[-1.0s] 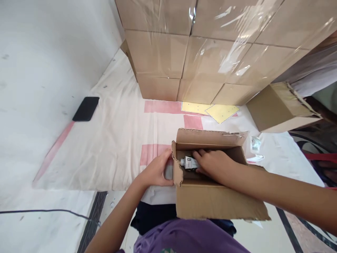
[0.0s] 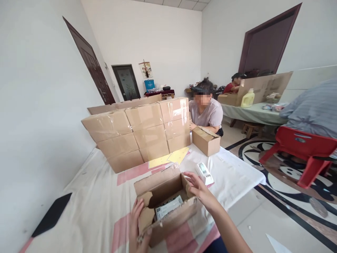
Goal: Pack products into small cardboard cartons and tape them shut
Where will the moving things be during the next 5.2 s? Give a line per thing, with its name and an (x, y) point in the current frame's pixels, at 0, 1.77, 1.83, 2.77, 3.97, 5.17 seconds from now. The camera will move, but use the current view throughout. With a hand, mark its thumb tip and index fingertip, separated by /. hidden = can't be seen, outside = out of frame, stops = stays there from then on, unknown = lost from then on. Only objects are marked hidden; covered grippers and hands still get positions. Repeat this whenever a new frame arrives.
small cardboard carton with torn flaps: (166, 207) (160, 191) stops
right hand: (187, 185)/(185, 173) (207, 175)/(207, 173) (207, 175)/(207, 174) (204, 168)/(206, 172) (207, 172)/(208, 176) (207, 173)/(210, 177)

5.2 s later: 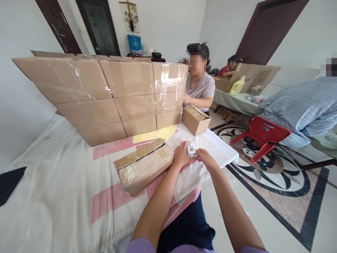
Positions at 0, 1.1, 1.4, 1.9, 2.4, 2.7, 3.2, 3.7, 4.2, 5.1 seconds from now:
right hand: (195, 151)/(196, 154) (197, 153)/(197, 156) (198, 155)/(197, 158) (195, 156)/(198, 161) (195, 156)/(198, 162) (195, 156)/(197, 161) (194, 158)/(197, 161) (195, 159)/(197, 162) (196, 155)/(196, 161) (195, 159)/(194, 159)

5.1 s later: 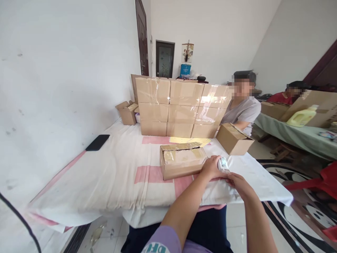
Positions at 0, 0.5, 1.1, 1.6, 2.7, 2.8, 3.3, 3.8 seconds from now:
small cardboard carton with torn flaps: (182, 160) (182, 160) (182, 160) (180, 162) (178, 166) stops
strip of clear tape: hidden hidden (219, 177) (179, 153) (182, 155) (181, 157) (182, 155) (182, 157)
left hand: (229, 176)/(223, 157) (228, 173)/(223, 155) (217, 172)/(217, 175) (181, 150)/(178, 154) (189, 152)/(179, 152) (189, 154)/(178, 154) (188, 153)/(179, 153) (183, 157)/(178, 156)
right hand: (227, 174)/(225, 176) (230, 181)/(230, 186) (220, 179)/(216, 180) (186, 157)/(184, 149) (189, 163)/(187, 163) (189, 162)/(188, 162) (186, 160)/(189, 157) (186, 160)/(190, 158)

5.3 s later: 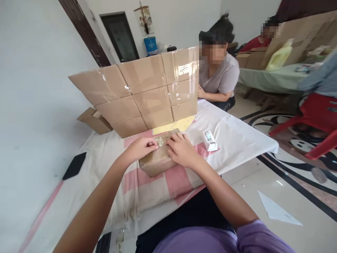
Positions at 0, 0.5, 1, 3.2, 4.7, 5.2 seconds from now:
small cardboard carton with yellowed flap: (96, 121) (96, 121) (96, 121) (94, 116) (71, 122) (127, 138)
purple tissue pack: (110, 119) (110, 119) (110, 119) (110, 119) (95, 135) (152, 163)
left hand: (159, 146)/(156, 150) (157, 144)/(156, 149) (154, 143)/(154, 148) (109, 125)/(90, 129) (81, 143)/(54, 138) (126, 164)/(111, 156)
right hand: (169, 147)/(168, 145) (179, 140)/(171, 134) (172, 137)/(165, 132) unknown

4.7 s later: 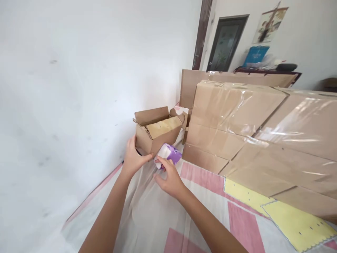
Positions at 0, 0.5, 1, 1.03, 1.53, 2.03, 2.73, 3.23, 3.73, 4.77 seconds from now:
small cardboard carton with yellowed flap: (159, 131) (218, 226) outside outside outside outside hidden hidden outside hidden
purple tissue pack: (168, 155) outside outside outside outside hidden outside outside outside hidden
left hand: (152, 153)/(138, 134) outside/(172, 204) outside/(218, 226) outside/(217, 227) outside/(219, 227) outside/(229, 246) unknown
right hand: (155, 175)/(154, 157) outside outside outside outside unknown

